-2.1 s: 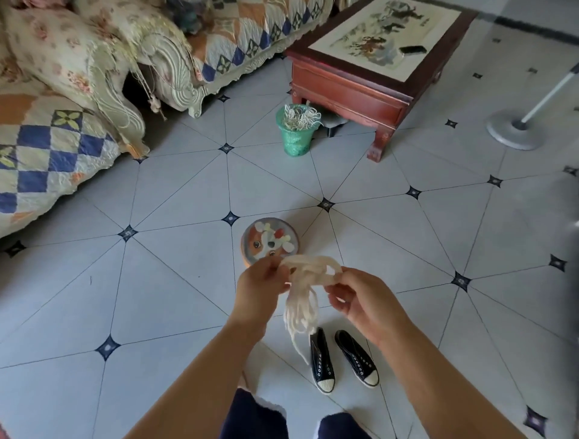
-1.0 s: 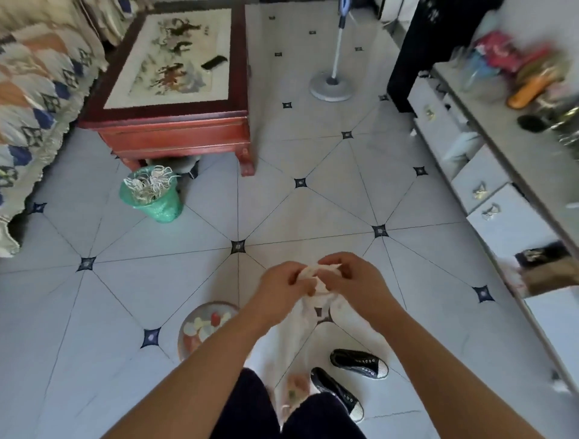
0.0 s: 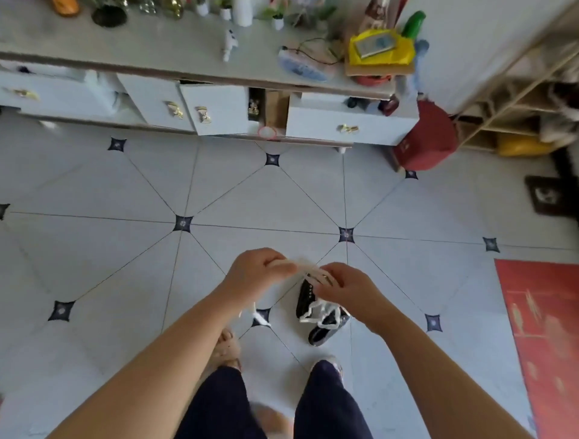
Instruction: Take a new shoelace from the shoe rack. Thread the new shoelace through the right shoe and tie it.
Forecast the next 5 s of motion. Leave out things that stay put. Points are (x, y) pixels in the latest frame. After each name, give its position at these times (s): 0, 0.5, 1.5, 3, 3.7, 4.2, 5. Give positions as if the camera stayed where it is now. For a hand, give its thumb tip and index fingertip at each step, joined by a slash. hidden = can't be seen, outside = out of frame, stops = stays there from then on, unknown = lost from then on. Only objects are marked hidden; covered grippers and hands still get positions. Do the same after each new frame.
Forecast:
white shoelace: (309, 271) (318, 292) (319, 320) (326, 377) (325, 317) (313, 310) (311, 308)
white shoelace: (322, 312) (320, 309) (312, 330) (303, 372) (309, 311) (299, 313) (299, 313)
left hand: (297, 264)/(292, 269) (305, 279)/(304, 297) (319, 325)/(316, 322) (324, 337)/(324, 342) (327, 302)/(319, 304) (322, 301)/(325, 301) (326, 302)/(328, 305)
right hand: (312, 288)/(313, 282) (330, 302)/(324, 307) (318, 308)/(316, 301) (358, 349)/(352, 352) (337, 310)/(334, 310) (324, 322)/(324, 312) (328, 309)/(335, 298)

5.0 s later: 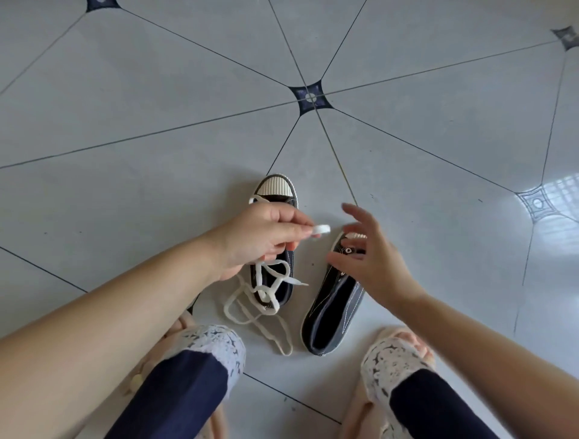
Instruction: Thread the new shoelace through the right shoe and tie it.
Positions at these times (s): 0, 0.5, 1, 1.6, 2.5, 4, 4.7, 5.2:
white shoelace: (270, 267) (298, 239) (264, 241) (263, 239) (260, 240) (325, 240) (341, 252) (364, 247)
left hand: (310, 232)/(319, 236) (284, 235)/(289, 245) (341, 242)/(348, 251) (354, 250)/(352, 251) (338, 242)/(339, 245) (340, 243)/(342, 234) (346, 257)/(345, 244) (338, 259)/(337, 246)
right hand: (325, 253)/(333, 213) (375, 242)/(368, 250) (352, 254)/(343, 254) (352, 252)/(358, 253) (351, 256)/(351, 247) (346, 253)/(342, 255) (355, 256)/(354, 257) (458, 239)/(454, 236)

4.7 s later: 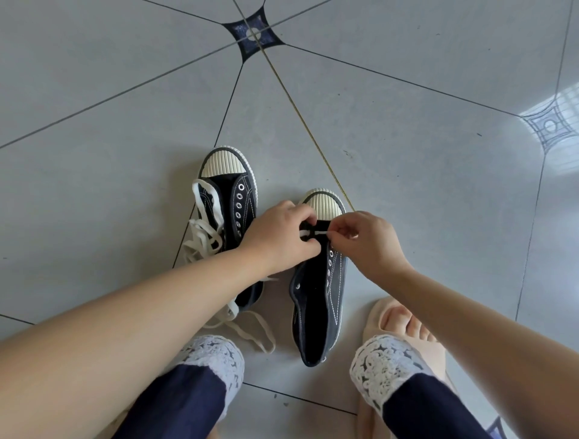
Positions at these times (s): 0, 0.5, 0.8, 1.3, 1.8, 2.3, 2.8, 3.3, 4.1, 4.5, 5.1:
white shoelace: (312, 233) (339, 221) (335, 227) (276, 245) (240, 254) (246, 252) (252, 252) (251, 253) (341, 234) (371, 229) (346, 235)
left hand: (318, 238)/(317, 221) (309, 241)/(307, 225) (319, 235)/(317, 203) (266, 173)/(274, 176) (329, 231)/(323, 233) (329, 229)/(325, 231) (329, 230)/(327, 236) (329, 232)/(326, 231) (341, 246)/(336, 224) (341, 249)/(335, 222) (338, 253)/(337, 228)
right hand: (330, 234)/(328, 236) (452, 195)/(447, 194) (358, 227)/(359, 230) (329, 239)/(340, 239) (345, 256)/(333, 237) (347, 267)/(333, 243) (348, 267)/(331, 243) (343, 247)/(335, 238) (358, 231)/(358, 225) (432, 203)/(441, 194) (353, 225)/(353, 230)

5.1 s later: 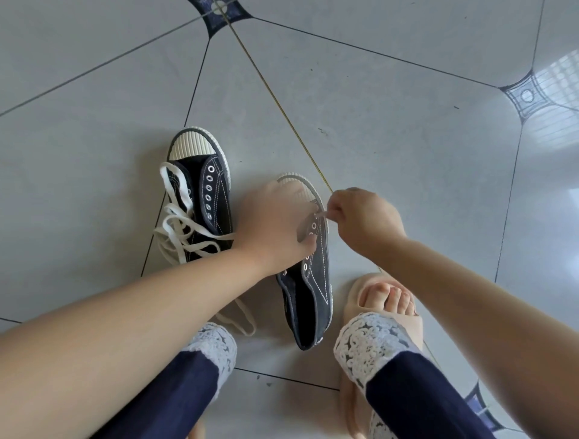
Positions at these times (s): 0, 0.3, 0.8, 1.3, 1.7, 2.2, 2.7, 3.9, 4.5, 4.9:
white shoelace: (323, 215) (356, 201) (321, 207) (360, 194) (322, 206) (358, 199) (327, 214) (320, 209) (356, 271) hidden
left hand: (313, 232)/(313, 207) (314, 232)/(311, 202) (317, 235)/(312, 207) (314, 234)/(316, 201) (313, 236)/(313, 204) (313, 235)/(316, 202) (313, 238)/(317, 201) (278, 224)/(273, 225) outside unknown
right hand: (329, 203)/(330, 209) (415, 181)/(410, 183) (313, 215)/(323, 208) (403, 176)/(414, 187) (309, 214)/(321, 206) (395, 182)/(399, 190) (317, 219)/(321, 206) (354, 194)/(340, 184) unknown

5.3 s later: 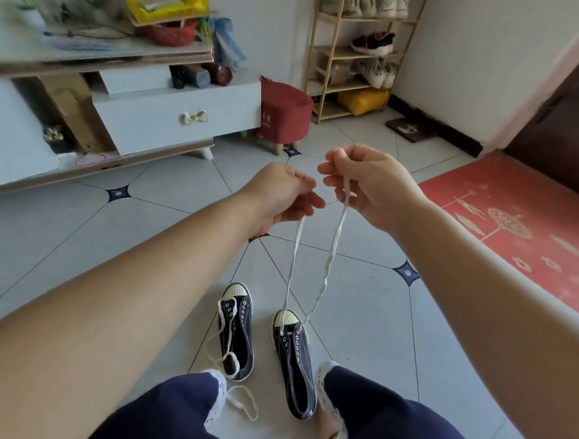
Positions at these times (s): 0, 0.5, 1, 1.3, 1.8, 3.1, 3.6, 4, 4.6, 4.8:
white shoelace: (317, 294) (299, 302) (288, 329) (289, 332) (282, 332) (277, 334) (274, 335) (282, 338) (284, 338) (280, 334)
left hand: (311, 180)/(316, 185) (283, 254)/(289, 259) (292, 341)/(283, 334) (290, 341)/(281, 331) (270, 342)/(272, 327) (269, 328)/(270, 320) (271, 342)/(271, 328) (283, 332)/(276, 337) (281, 340)/(273, 332) (279, 328)/(272, 336)
right hand: (330, 151)/(324, 158) (319, 249)/(308, 251) (296, 324)/(295, 323) (293, 337)/(292, 330) (285, 337)/(283, 337) (275, 336)/(275, 330) (284, 339)/(279, 331) (284, 340)/(279, 331) (284, 341)/(285, 327) (286, 342)/(286, 328)

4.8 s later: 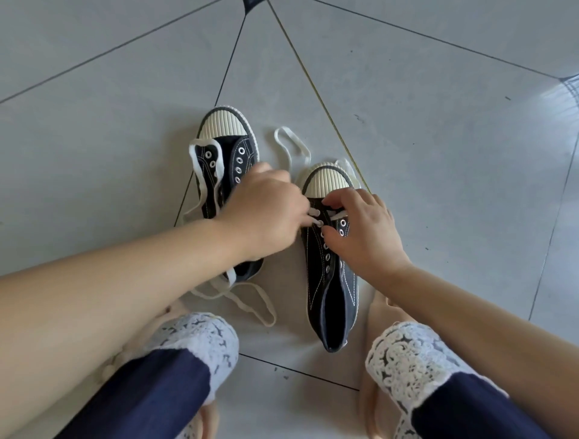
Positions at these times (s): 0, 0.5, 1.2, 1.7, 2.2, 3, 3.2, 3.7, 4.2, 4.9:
white shoelace: (315, 217) (330, 215) (307, 223) (304, 220) (319, 214) (321, 215) (323, 216) (320, 214) (321, 213) (314, 217)
left hand: (312, 207)/(298, 218) (306, 241)/(293, 223) (302, 250)/(271, 222) (279, 213)/(254, 226) (325, 216)/(297, 230) (314, 215)/(304, 222) (309, 211)/(307, 210) (314, 209)/(305, 207) (305, 218)/(301, 219) (316, 220)/(308, 234)
right hand: (325, 227)/(324, 201) (324, 229)/(333, 195) (328, 226)/(347, 204) (337, 226)/(354, 204) (331, 226)/(350, 203) (329, 221)/(338, 220) (336, 216)/(340, 217) (332, 215)/(326, 210) (322, 229)/(340, 202) (327, 229)/(327, 202)

